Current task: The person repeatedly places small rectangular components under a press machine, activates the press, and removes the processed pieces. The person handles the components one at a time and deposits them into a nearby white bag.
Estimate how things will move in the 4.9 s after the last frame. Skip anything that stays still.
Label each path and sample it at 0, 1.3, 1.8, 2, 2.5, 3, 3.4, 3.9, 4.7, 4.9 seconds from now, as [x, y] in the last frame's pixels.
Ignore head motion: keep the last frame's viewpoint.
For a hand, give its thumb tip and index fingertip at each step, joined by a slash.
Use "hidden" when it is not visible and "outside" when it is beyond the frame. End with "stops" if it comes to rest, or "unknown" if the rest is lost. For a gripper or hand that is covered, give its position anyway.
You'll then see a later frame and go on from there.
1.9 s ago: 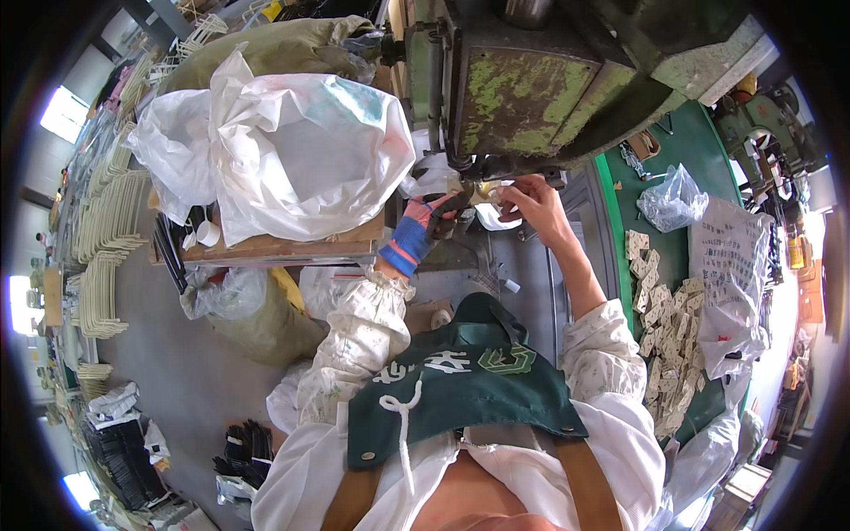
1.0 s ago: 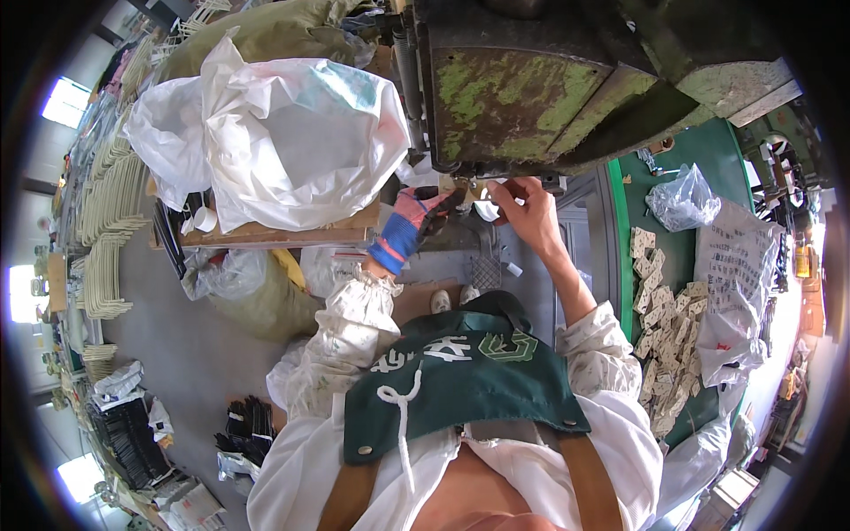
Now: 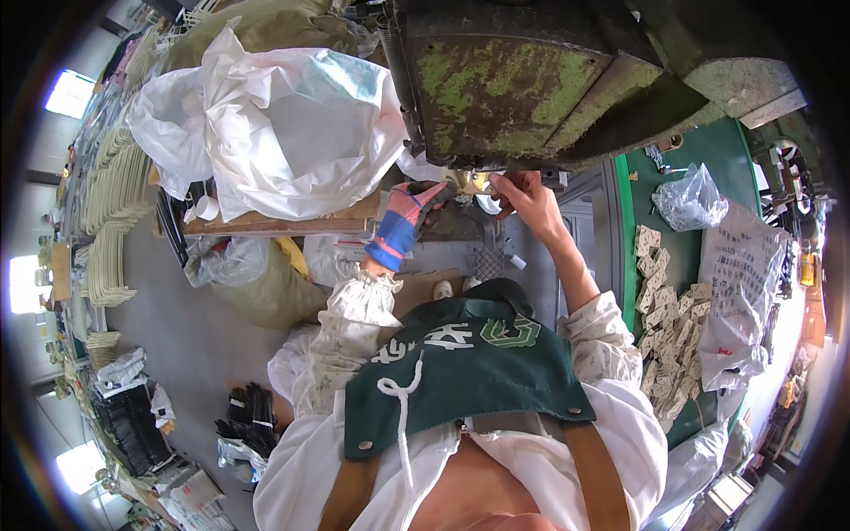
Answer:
cream perforated rectangular plate: [473, 182] [480, 177] [465, 244] [453, 246] [302, 165] [310, 151] [317, 141] [324, 129] stops
cream perforated rectangular plate: hidden hidden hidden hidden hidden [648, 234] [561, 248] [460, 264] [463, 239] [447, 236]
left hand: [441, 193]/[445, 190] [444, 194]/[456, 197] [427, 255]/[416, 241] [406, 271]/[409, 270] [316, 199]/[298, 177] [482, 276]/[485, 263] [555, 247]/[548, 236] [454, 264]/[443, 257] [452, 241]/[446, 228] [436, 235]/[424, 223]
right hand: [494, 177]/[495, 187] [495, 175]/[497, 174] [497, 247]/[495, 239] [484, 237]/[479, 233] [541, 248]/[544, 238] [640, 239]/[642, 249] [574, 266]/[580, 249] [475, 185]/[473, 179] [503, 200]/[503, 194] [489, 200]/[492, 193]

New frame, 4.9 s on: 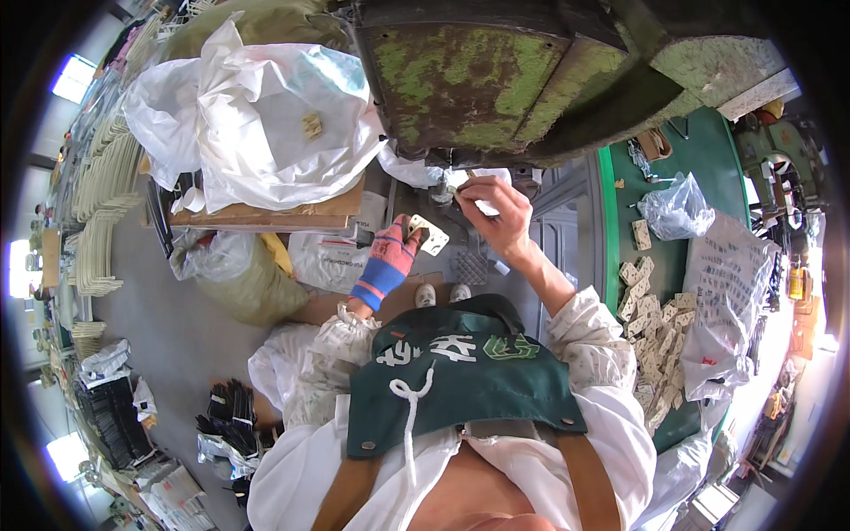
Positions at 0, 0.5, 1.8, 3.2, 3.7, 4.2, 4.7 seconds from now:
cream perforated rectangular plate: [426, 235] [411, 231] [460, 183] [446, 177] [452, 177] [461, 186] [469, 181]
left hand: [416, 233]/[405, 221] [403, 226]/[393, 221] [433, 181]/[440, 204] [439, 204]/[439, 193] [435, 187]/[443, 200] [436, 213]/[439, 187] [434, 203]/[438, 184]
right hand: [467, 198]/[470, 192] [445, 193]/[448, 199] [495, 172]/[490, 181] [462, 203]/[452, 187] [463, 207]/[456, 193] [488, 180]/[484, 183] [495, 172]/[490, 176]

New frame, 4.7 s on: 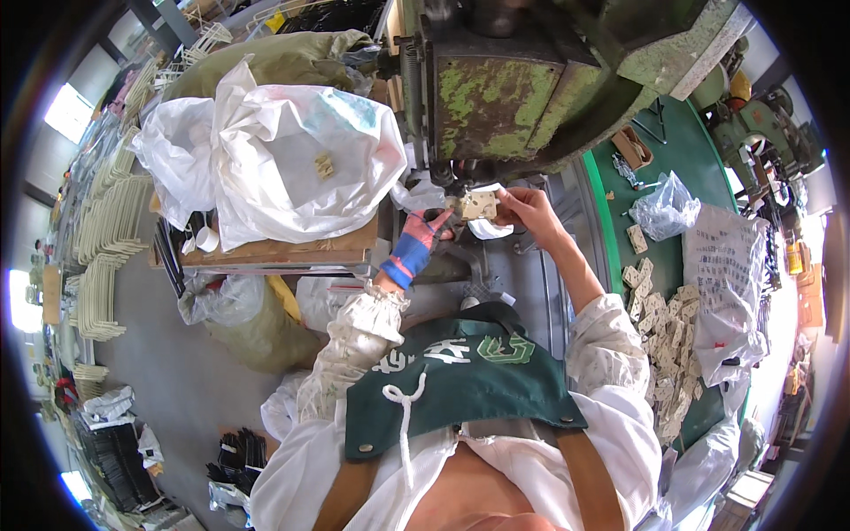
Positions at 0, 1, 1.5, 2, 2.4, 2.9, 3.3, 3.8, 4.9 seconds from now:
cream perforated rectangular plate: [477, 204] [435, 237] [420, 219] [449, 211] stops
small brass bracket: hidden [482, 210] [459, 206] hidden hidden hidden hidden hidden hidden
small brass bracket: hidden hidden hidden hidden hidden [484, 206] [484, 224] [483, 226] [463, 209]
left hand: [445, 229]/[448, 212] [414, 245]/[420, 254] [400, 233]/[405, 247] [428, 227]/[432, 221] [425, 226]/[431, 226] [423, 233]/[429, 224] [432, 238]/[439, 234] [446, 243]/[443, 247] [428, 216]/[429, 224]
right hand: [499, 194]/[494, 199] [488, 205]/[489, 203] [469, 206]/[470, 206] [490, 209]/[490, 206] [481, 219]/[477, 215] [494, 206]/[491, 205] [492, 220]/[488, 219] [485, 225]/[480, 223] [468, 211]/[473, 207]

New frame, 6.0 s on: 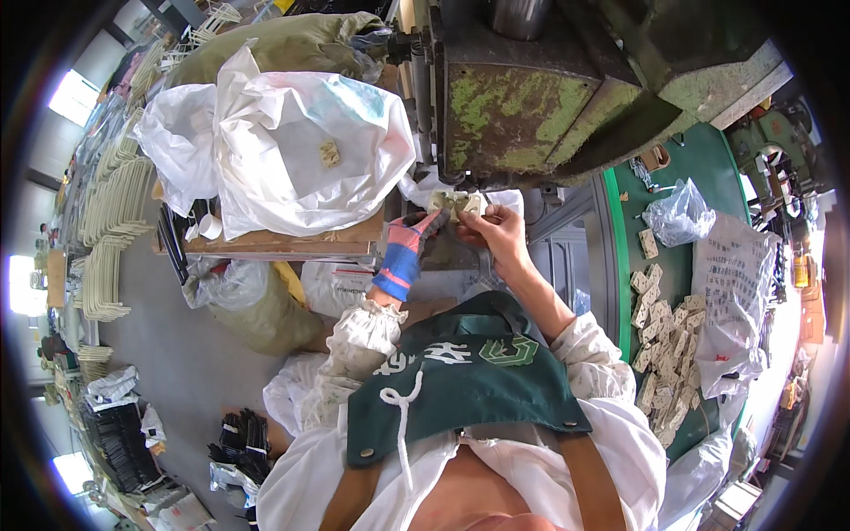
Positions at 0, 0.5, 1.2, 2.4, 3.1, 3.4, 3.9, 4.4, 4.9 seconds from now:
cream perforated rectangular plate: [458, 206] [458, 205] [467, 200] [471, 205] [476, 201] [474, 204] [481, 197] [295, 154] [295, 154]
left hand: [436, 212]/[437, 219] [430, 226]/[438, 209] [441, 222]/[452, 203] [435, 212]/[442, 192] [443, 219]/[457, 210] [445, 223]/[455, 216] [444, 213]/[450, 207] [485, 256]/[485, 234] [481, 242]/[476, 234]
right hand: [467, 215]/[482, 216] [471, 212]/[497, 222] [482, 202]/[502, 209] [488, 208]/[494, 211] [498, 197]/[497, 199] [496, 206]/[501, 206] [505, 201]/[508, 195] [505, 190]/[514, 175] [504, 175]/[483, 184]

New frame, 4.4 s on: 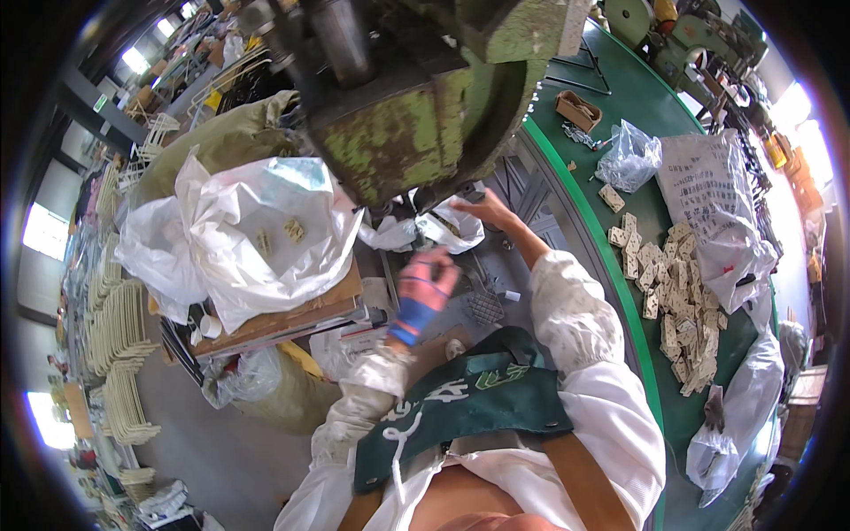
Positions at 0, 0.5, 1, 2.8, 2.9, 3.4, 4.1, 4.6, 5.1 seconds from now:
cream perforated rectangular plate: [611, 198] [611, 198] [611, 198] [607, 193] [607, 193] [462, 292] [420, 282] [425, 231] [428, 229]
left hand: [453, 271]/[445, 252] [452, 262]/[446, 257] [488, 244]/[473, 227] [493, 270]/[487, 250] [515, 279]/[509, 261] [454, 300]/[444, 291] [413, 296]/[410, 290] [409, 248]/[418, 248] [413, 254]/[411, 236]
right hand: [453, 207]/[459, 190] [449, 194]/[436, 210] [450, 189]/[440, 192] [605, 201]/[613, 199] [600, 203]/[609, 196] [453, 233]/[454, 232] [417, 234]/[421, 232] [447, 207]/[443, 224] [442, 213]/[444, 230]

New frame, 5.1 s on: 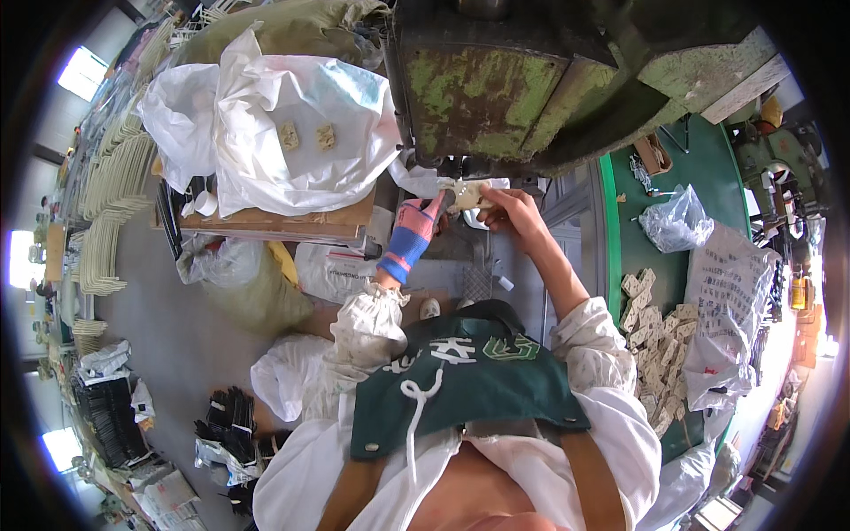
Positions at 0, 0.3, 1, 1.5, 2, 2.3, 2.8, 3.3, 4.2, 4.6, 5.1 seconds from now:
cream perforated rectangular plate: [466, 195] [460, 202] [455, 200] [452, 196] [457, 193] [471, 197] [473, 198] [434, 219] [436, 223] [398, 205] [443, 195]
left hand: [438, 211]/[444, 194] [433, 202]/[419, 217] [430, 194]/[428, 207] [433, 208]/[434, 204] [442, 202]/[444, 210] [448, 201]/[445, 208] [444, 201]/[446, 200] [408, 230]/[411, 223] [412, 257]/[415, 241] [378, 226]/[392, 237] [417, 206]/[420, 216]
right hand: [487, 186]/[480, 202] [475, 205]/[471, 198] [491, 188]/[487, 185] [471, 212]/[459, 194] [474, 223]/[462, 201] [499, 190]/[491, 199] [498, 190]/[492, 198] [481, 201]/[483, 202] [445, 247]/[440, 240] [455, 219]/[456, 213] [457, 200]/[460, 195]

